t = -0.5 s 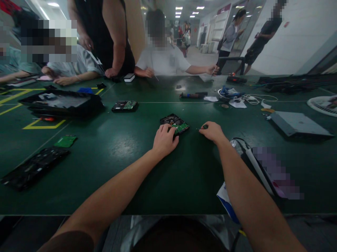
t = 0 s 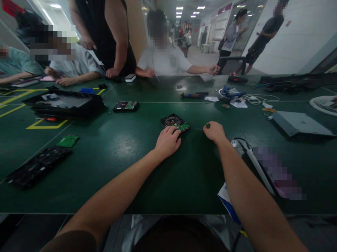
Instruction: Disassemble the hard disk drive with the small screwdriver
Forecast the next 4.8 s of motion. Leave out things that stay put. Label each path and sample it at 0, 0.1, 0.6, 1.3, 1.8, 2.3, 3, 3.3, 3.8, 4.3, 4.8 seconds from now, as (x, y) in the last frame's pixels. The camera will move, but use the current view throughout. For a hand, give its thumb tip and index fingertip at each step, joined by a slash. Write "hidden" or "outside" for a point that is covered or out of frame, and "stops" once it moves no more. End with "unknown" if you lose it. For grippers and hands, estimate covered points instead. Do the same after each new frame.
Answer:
small black and yellow screwdriver: (207, 126) (206, 126) (200, 127) (201, 121) (188, 128) (188, 128) (187, 130) (187, 130) (187, 132) (185, 134) (186, 134)
left hand: (180, 138)/(181, 132) (179, 138)/(180, 132) (181, 138)/(178, 131) (182, 136)/(180, 130) (179, 132)/(180, 131) (179, 131)/(179, 131) (178, 132)/(179, 131) (177, 130)/(178, 130) (171, 126)/(172, 126) (173, 125)/(173, 126) (173, 125)/(173, 127)
right hand: (205, 127)/(205, 129) (204, 127)/(204, 128) (197, 128)/(198, 127) (195, 121)/(196, 122) (181, 130)/(181, 130) (181, 130)/(180, 131) (182, 133)/(180, 132) (182, 133)/(179, 131) (181, 134)/(179, 131) (180, 137)/(178, 133) (180, 137)/(178, 133)

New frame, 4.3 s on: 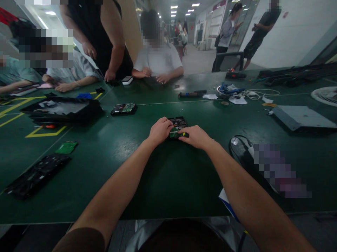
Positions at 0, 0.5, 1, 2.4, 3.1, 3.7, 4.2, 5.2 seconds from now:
small black and yellow screwdriver: (184, 134) (185, 134) (186, 133) (177, 108) (163, 125) (162, 126) (160, 109) (161, 110)
left hand: (172, 125)/(173, 126) (172, 126)/(172, 128) (170, 124)/(171, 125) (182, 118)/(178, 105) (163, 114)/(166, 121) (164, 114)/(167, 122) (166, 111)/(165, 110) (168, 114)/(166, 104)
right hand: (180, 138)/(178, 133) (180, 137)/(178, 133) (180, 136)/(179, 132) (175, 108)/(176, 105) (179, 125)/(185, 123) (176, 131)/(183, 124) (176, 135)/(181, 127) (177, 135)/(182, 127)

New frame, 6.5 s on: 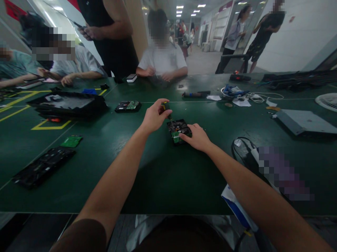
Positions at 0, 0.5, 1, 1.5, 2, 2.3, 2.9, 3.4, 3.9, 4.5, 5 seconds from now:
small black and yellow screwdriver: (164, 108) (165, 108) (169, 109) (173, 110) (169, 107) (166, 107) (168, 107) (171, 109) (171, 110) (173, 114) (168, 113)
left hand: (170, 112)/(169, 102) (171, 113)/(170, 102) (172, 114)/(173, 103) (173, 115)/(178, 104) (174, 111)/(174, 102) (172, 109)/(171, 100) (173, 110)/(173, 101) (176, 112)/(177, 104) (178, 113)/(177, 104) (178, 107)/(179, 108) (169, 105)/(173, 107)

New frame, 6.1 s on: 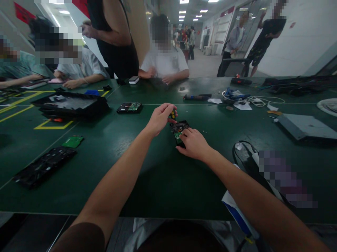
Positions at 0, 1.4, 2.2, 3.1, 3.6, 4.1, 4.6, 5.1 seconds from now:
left hand: (174, 105)/(177, 108) (180, 109)/(180, 110) (179, 107)/(180, 108) (181, 107)/(182, 111) stops
right hand: (177, 146)/(181, 139) (186, 142)/(185, 133) (188, 132)/(194, 125) stops

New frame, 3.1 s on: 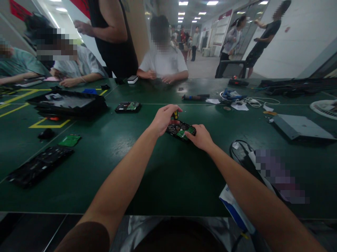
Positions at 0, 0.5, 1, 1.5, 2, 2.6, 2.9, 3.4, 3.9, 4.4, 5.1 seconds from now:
right hand: (186, 132)/(191, 126) (186, 132)/(191, 127) (186, 132)/(191, 127) (186, 132)/(191, 127) (186, 132)/(191, 127) (186, 131)/(191, 127) (186, 132)/(191, 126) (186, 132)/(191, 126) (186, 132)/(191, 126) (186, 132)/(191, 126) (191, 127)/(192, 125)

